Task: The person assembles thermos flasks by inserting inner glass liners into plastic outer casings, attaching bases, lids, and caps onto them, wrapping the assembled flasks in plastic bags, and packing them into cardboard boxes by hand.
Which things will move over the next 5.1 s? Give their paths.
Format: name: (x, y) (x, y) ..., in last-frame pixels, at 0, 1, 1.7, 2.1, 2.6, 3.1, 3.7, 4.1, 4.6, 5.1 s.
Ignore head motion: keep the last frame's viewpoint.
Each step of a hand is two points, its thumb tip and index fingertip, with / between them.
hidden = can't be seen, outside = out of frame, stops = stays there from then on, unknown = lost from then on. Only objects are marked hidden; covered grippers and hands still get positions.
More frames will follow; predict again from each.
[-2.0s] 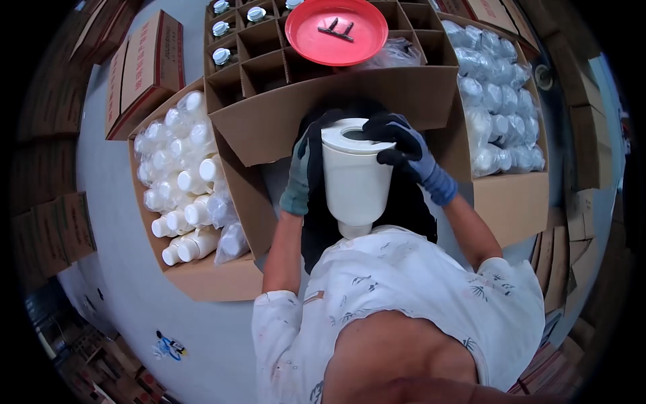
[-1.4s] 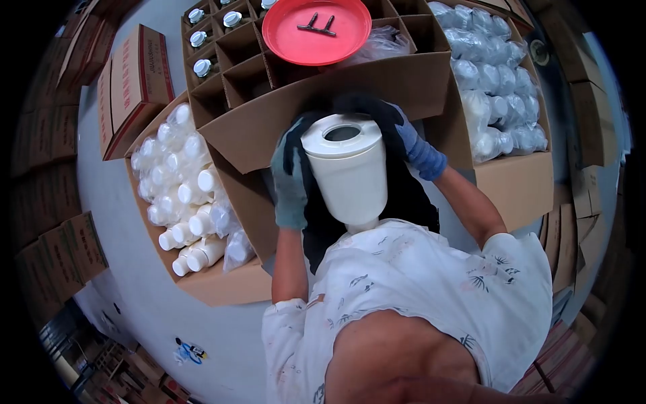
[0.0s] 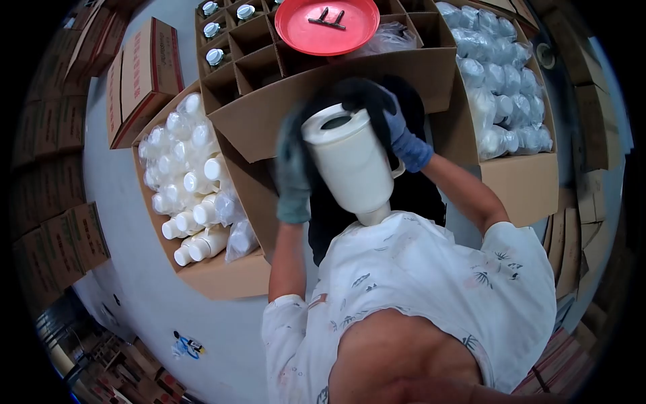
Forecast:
white thermos casing with handle: (354, 170) (353, 170) (358, 171) (364, 196) (361, 164) (356, 155) (343, 135) (349, 136) (353, 135) (358, 154)
round white thermos base with dark center: (336, 123) (344, 119) (341, 119) (339, 142) (346, 114) (338, 109) (316, 50) (337, 18) stops
silvery glass liner: hidden hidden hidden hidden hidden hidden hidden outside (358, 1) (332, 14)
left hand: (284, 128)/(298, 115) (308, 107)/(324, 110) (315, 117)/(323, 99) (325, 109)/(345, 107) (280, 128)/(293, 118) (318, 124)/(318, 93) (336, 87)/(326, 49) (341, 93)/(344, 62) (347, 79)/(351, 54) (327, 49)/(273, 3)
right hand: (361, 100)/(349, 87) (385, 96)/(375, 80) (368, 131)/(352, 114) (348, 181)/(329, 154) (383, 109)/(371, 89) (360, 114)/(345, 84) (336, 63)/(321, 25) (339, 16)/(342, 0) outside (390, 15)/(379, 20)

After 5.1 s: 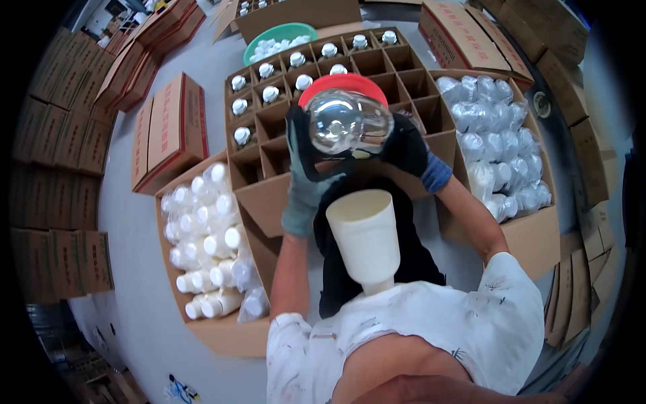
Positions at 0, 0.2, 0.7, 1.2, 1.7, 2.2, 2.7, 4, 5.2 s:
white thermos casing with handle: (365, 240) (365, 240) (344, 278) (320, 251) (315, 254) (319, 249) (364, 244) (351, 211) (371, 255)
round white thermos base with dark center: (350, 113) (350, 113) (350, 113) (350, 113) (350, 113) (350, 113) (350, 113) (350, 113) (364, 207)
silvery glass liner: (347, 123) (321, 150) (334, 198) (342, 229) (332, 225) (334, 205) hidden hidden hidden
white thermos cup cap: (378, 287) (378, 287) (401, 280) (373, 153) (373, 115) (373, 115) (373, 115) (402, 242) (378, 292)
left hand: (342, 160)/(300, 115) (314, 163)/(277, 118) (311, 272)/(303, 256) (323, 272)/(305, 252) (314, 258)/(301, 239) (323, 261)/(316, 245) (349, 225)/(342, 222) (319, 245)/(320, 216) (358, 240)/(366, 209)
right hand: (395, 118)/(386, 123) (368, 170)/(356, 158) (397, 284)/(400, 245) (372, 177)/(366, 132) (340, 262)/(315, 215) (331, 255)/(319, 199) (394, 217)/(388, 192) (393, 221)/(383, 207) (376, 182)/(365, 173)

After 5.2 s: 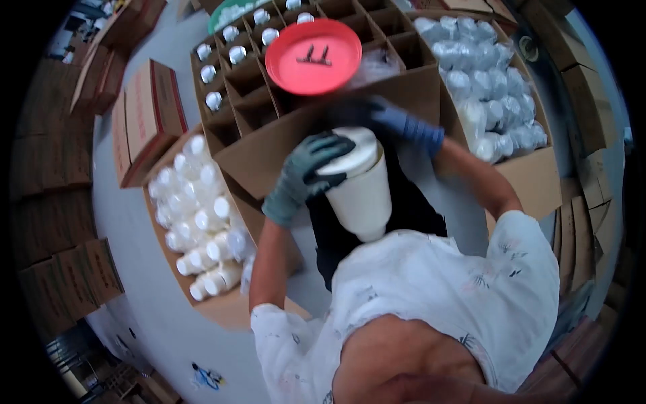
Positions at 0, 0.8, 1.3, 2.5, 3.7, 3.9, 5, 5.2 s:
white thermos casing with handle: (359, 197) (366, 216) (373, 231) (377, 217) (382, 229) (404, 210) (390, 168) (390, 162)
round white thermos base with dark center: (348, 150) (348, 171) (353, 192) (367, 181) hidden hidden hidden hidden
white thermos cup cap: (370, 235) hidden hidden hidden (339, 254) hidden hidden hidden
left hand: (342, 180)/(345, 145) (354, 197)/(352, 163) (353, 226)/(358, 185) (367, 207)/(356, 173) (356, 204)/(366, 197) (380, 215)/(384, 195) (351, 158)/(357, 140) (345, 152)/(348, 134)
right hand: (354, 117)/(341, 110) (352, 153)/(342, 147) (361, 193)/(343, 160) (361, 182)/(338, 162) (413, 208)/(392, 186) (422, 176)/(411, 172) (422, 142)/(415, 113) (430, 138)/(406, 107)

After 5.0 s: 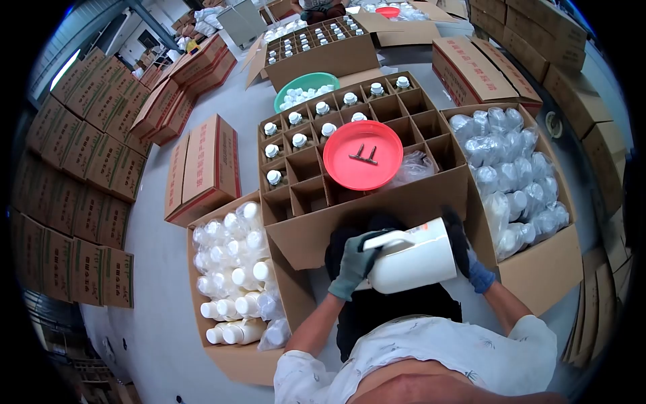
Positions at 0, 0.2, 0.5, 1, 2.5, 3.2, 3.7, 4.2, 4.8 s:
white thermos casing with handle: (414, 259) (413, 254) (403, 245) (390, 266) (359, 272) (344, 276) (336, 292) (344, 281) (340, 260)
round white thermos base with dark center: hidden hidden hidden hidden (389, 259) (354, 245) (361, 270) (367, 254) (360, 234)
white thermos cup cap: hidden hidden hidden (323, 233) (315, 297) hidden hidden hidden (322, 290)
two-pronged metal wrench: (363, 157) (363, 157) (363, 157) (363, 157) (363, 157) (360, 177) (367, 267) (369, 260) (377, 199)
left hand: (384, 248)/(390, 235) (379, 243)/(383, 228) (368, 233)/(375, 219) (369, 251)/(384, 237) (324, 264)/(328, 256) (314, 258)/(325, 256) (324, 256)/(334, 253) (324, 251)/(337, 252) (308, 245)/(315, 242)
right hand: (442, 237)/(440, 213) (446, 235)/(431, 209) (439, 237)/(430, 201) (435, 247)/(424, 230) (398, 190)/(394, 177) (364, 175)/(357, 172) (381, 268)/(364, 266) (379, 255)/(357, 251) (379, 210)/(372, 201)

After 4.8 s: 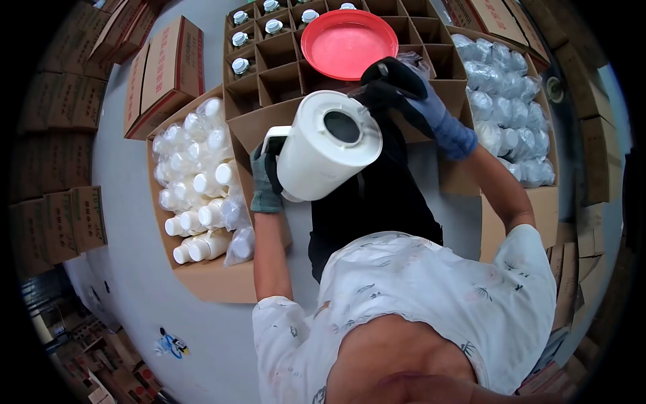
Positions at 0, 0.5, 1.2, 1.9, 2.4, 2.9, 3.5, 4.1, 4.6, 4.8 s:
white thermos casing with handle: (315, 158) (331, 154) (369, 211) (379, 206) (360, 211) (368, 174) (357, 211) (363, 210) stops
round white thermos base with dark center: (341, 127) (363, 122) hidden hidden hidden hidden hidden hidden hidden hidden
white thermos cup cap: (292, 194) (298, 195) (350, 145) (365, 149) (344, 156) (347, 144) (336, 150) (345, 146) (355, 157) (355, 157)
two-pronged metal wrench: (369, 85) (368, 111) (368, 57) stops
clear plastic bag: hidden hidden hidden hidden hidden (559, 162) (530, 169) (536, 143) (381, 31) (356, 15)
left hand: (276, 138)/(285, 135) (288, 139)/(295, 131) (371, 193)/(387, 178) (334, 192)/(322, 168) (359, 191)/(344, 159) (415, 183)/(414, 156) (414, 172)/(405, 149) (418, 173)/(413, 152) (411, 113)/(390, 50) (359, 58)/(339, 36)
right hand: (375, 95)/(364, 85) (372, 114)/(358, 95) (374, 43)/(372, 32) (373, 226)/(347, 207) (399, 278)/(377, 258) (470, 213)/(486, 183) (526, 173)/(542, 176) (546, 142)/(543, 136) outside outside

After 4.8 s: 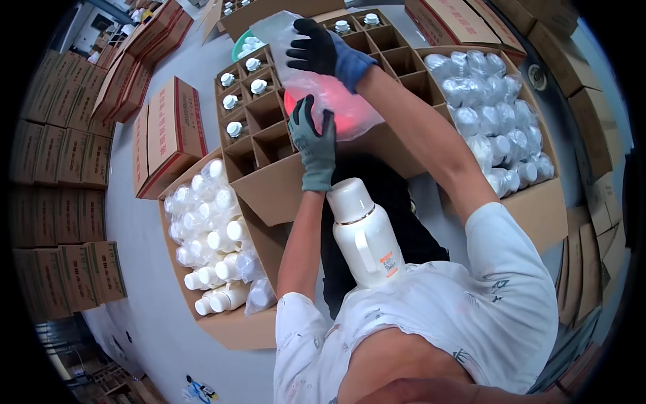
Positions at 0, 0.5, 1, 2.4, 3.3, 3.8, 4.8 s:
white thermos casing with handle: (369, 247) (369, 247) (369, 247) (369, 247) (304, 273) (382, 174) (496, 167)
white thermos cup cap: (349, 200) (349, 200) (349, 200) (349, 200) (286, 320) (302, 186) (494, 147)
clear plastic bag: (318, 81) (315, 113) (315, 130) (365, 230) (289, 292) (413, 191) (517, 164)
pale blue thermos with handle: (531, 171) (531, 171) (531, 171) (531, 171) (531, 171) (531, 171) (581, 181)
left hand: (333, 114)/(312, 97) (298, 120)/(284, 114) (295, 165)/(293, 152) (350, 294)/(352, 283) (308, 306)/(312, 299) (370, 223)/(371, 214) (509, 178)/(504, 179)
right hand: (298, 25)/(292, 31) (343, 121)/(326, 102) (353, 123)/(352, 109) (420, 274)/(412, 271) (312, 287)/(307, 284) (474, 206)/(469, 192) (572, 211)/(594, 217)

